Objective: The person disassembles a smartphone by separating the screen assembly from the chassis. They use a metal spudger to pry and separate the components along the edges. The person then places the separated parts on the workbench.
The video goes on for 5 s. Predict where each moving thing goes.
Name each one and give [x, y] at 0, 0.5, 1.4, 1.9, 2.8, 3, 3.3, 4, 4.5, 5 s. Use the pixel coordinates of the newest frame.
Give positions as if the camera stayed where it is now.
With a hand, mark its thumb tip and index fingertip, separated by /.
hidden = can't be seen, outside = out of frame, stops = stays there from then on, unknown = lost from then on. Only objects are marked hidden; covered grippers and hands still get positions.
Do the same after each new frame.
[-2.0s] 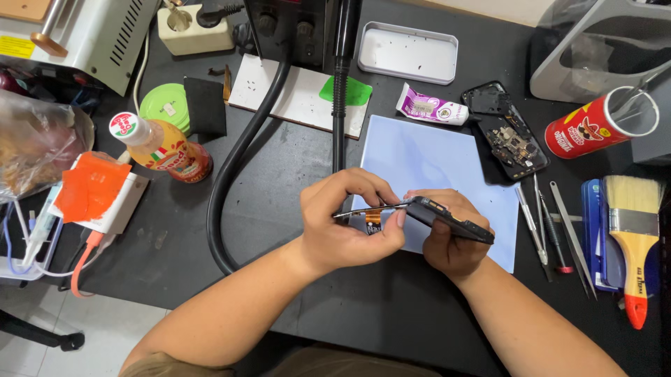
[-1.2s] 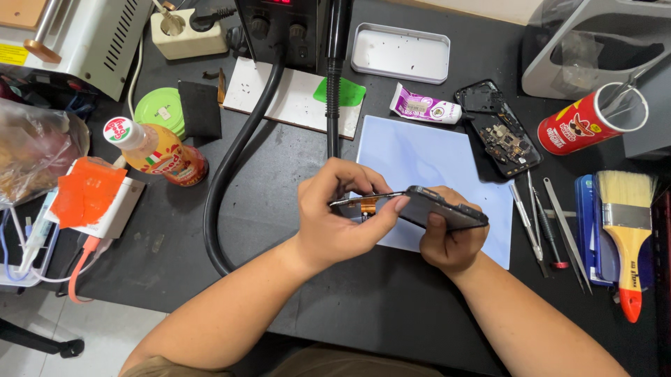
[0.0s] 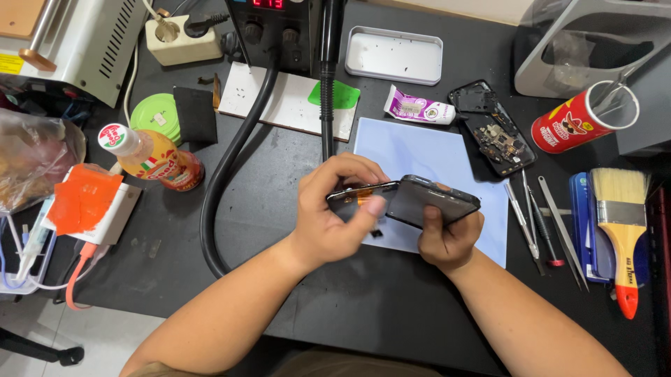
phone screen panel with orange flex cable: [362, 197] [418, 193] [458, 183] [481, 169] [406, 172] [402, 171] [395, 175] [412, 206] [402, 244] [440, 300]
phone chassis with grey plate and black rim: [432, 203] [427, 196] [435, 191] [433, 194] [432, 191] [433, 191] [430, 193] [443, 207] [470, 228] [494, 255]
left hand: [382, 197]/[370, 179] [388, 166]/[384, 156] [400, 138]/[397, 130] [415, 144]/[408, 136] [391, 123]/[388, 120] [369, 112]/[368, 113] [314, 117]/[297, 135] [384, 200]/[369, 148] [380, 215]/[366, 201] [391, 245]/[374, 231]
right hand: [430, 204]/[437, 189] [429, 194]/[430, 181] [440, 185]/[440, 165] [438, 188]/[435, 168] [438, 185]/[435, 168] [438, 186]/[435, 168] [436, 189]/[433, 171] [456, 188]/[440, 173] [487, 210]/[469, 187] [513, 244]/[492, 218]

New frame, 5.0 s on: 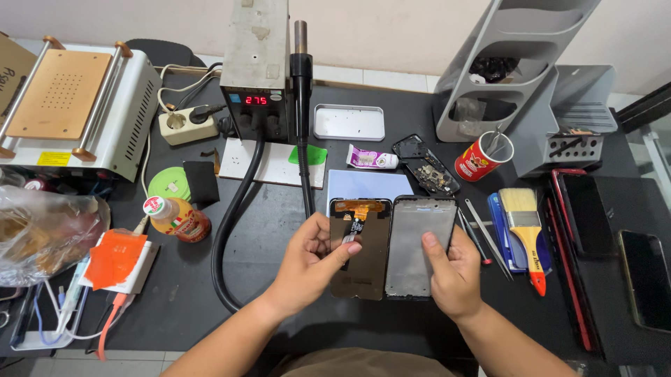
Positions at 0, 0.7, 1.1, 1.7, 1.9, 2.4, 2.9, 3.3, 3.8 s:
phone screen panel with orange flex cable: [360, 248] [300, 206] [320, 212] [339, 214] [356, 221] [379, 204] stops
phone chassis with grey plate and black rim: [420, 247] [479, 206] [439, 214] [444, 224] [442, 243] [438, 243] [401, 250] [377, 250] [357, 222]
left hand: [353, 248]/[341, 240] [295, 202]/[288, 198] [324, 206]/[315, 193] [340, 219]/[329, 186] [355, 229]/[346, 195] [401, 290]/[392, 213] [400, 291]/[392, 211] [370, 283]/[378, 202] [357, 209]/[366, 196]
right hand: [430, 238]/[416, 224] [490, 194]/[483, 181] [453, 203]/[443, 189] [461, 222]/[452, 205] [457, 235]/[446, 223] [457, 245]/[450, 226] [463, 265]/[438, 241] [455, 239]/[434, 228] [388, 223]/[392, 233]

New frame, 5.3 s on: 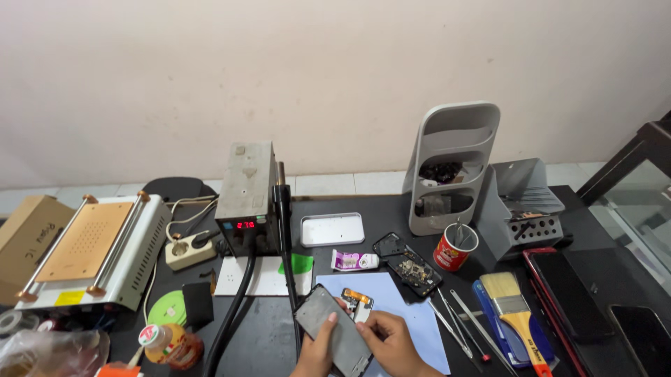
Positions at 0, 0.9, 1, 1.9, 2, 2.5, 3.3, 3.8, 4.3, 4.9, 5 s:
left hand: [333, 316]/[340, 306] [344, 318]/[344, 304] [344, 318]/[344, 304] [336, 310]/[338, 300] [340, 314]/[343, 304] [336, 310]/[340, 303] [339, 312]/[345, 306] [341, 312]/[350, 308] [344, 310]/[350, 300] [353, 319]/[354, 309] [349, 313]/[351, 304]
right hand: [360, 327]/[370, 338] [357, 329]/[360, 331] [355, 328]/[362, 331] [358, 326]/[359, 326] [359, 324]/[362, 326] [356, 323]/[353, 312] [357, 324]/[357, 313] [356, 322]/[357, 315] [359, 318]/[360, 310] [359, 313]/[363, 323] [358, 318]/[359, 323]

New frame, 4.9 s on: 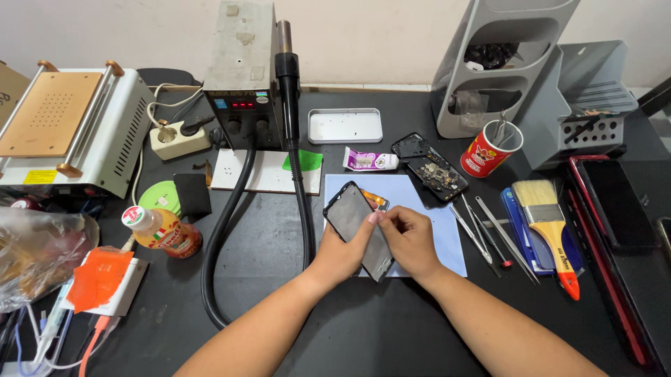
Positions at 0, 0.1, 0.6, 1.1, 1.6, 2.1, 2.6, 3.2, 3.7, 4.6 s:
phone chassis with grey plate and black rim: [359, 230] [355, 228] [354, 230] [347, 224] [340, 220] [342, 221] stops
left hand: [372, 218]/[372, 208] [366, 212]/[368, 205] [362, 212]/[367, 206] [353, 208]/[358, 200] [346, 203]/[348, 196] [351, 208]/[350, 199] stops
right hand: [377, 216]/[380, 227] [376, 220]/[376, 226] [375, 220]/[377, 228] [375, 222]/[372, 222] [372, 222]/[371, 206] [371, 223]/[369, 212] [371, 224]/[369, 219] stops

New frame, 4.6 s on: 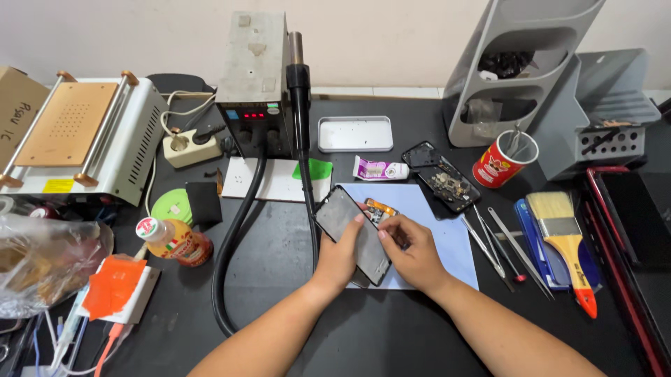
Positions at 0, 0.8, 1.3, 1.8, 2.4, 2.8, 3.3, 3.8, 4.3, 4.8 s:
phone chassis with grey plate and black rim: [353, 235] [356, 237] [358, 240] [358, 235] [365, 243] [362, 241] [360, 240] [362, 239] [359, 236] [352, 234]
left hand: [359, 217]/[363, 208] [361, 222]/[367, 213] [360, 222]/[368, 215] [366, 220]/[370, 214] [374, 228]/[378, 219] [371, 227]/[374, 218] [368, 225]/[373, 216] [371, 225]/[373, 216] [369, 223]/[370, 214] [363, 220]/[363, 211]
right hand: [380, 233]/[381, 230] [380, 234]/[380, 236] [381, 231]/[380, 241] [383, 233]/[384, 241] [383, 226]/[394, 245] [382, 227]/[392, 243] [380, 229]/[392, 241] [383, 229]/[392, 240] [382, 230]/[387, 238] [382, 233]/[385, 237]

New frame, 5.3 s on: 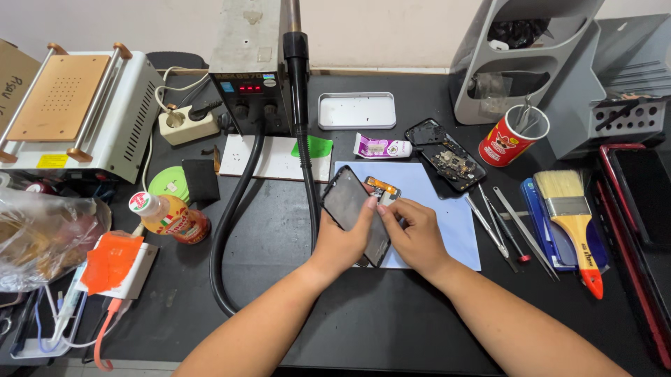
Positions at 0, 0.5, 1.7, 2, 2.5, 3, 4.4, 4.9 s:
phone chassis with grey plate and black rim: [356, 216] [346, 214] [361, 206] [374, 194] [372, 199] [377, 199] [368, 197] [355, 219]
left hand: [372, 201]/[369, 193] [342, 187]/[357, 186] [381, 210]/[360, 176] [244, 247]/[160, 203] [279, 317]/[237, 289] [250, 348]/[228, 330] [287, 183]/[297, 193] [366, 255]/[351, 182]
right hand: [382, 211]/[387, 218] [381, 215]/[382, 217] [364, 246]/[378, 188] [371, 232]/[391, 183] [372, 236]/[391, 188] [374, 239]/[392, 186] [366, 235]/[387, 189] [365, 251]/[378, 196]

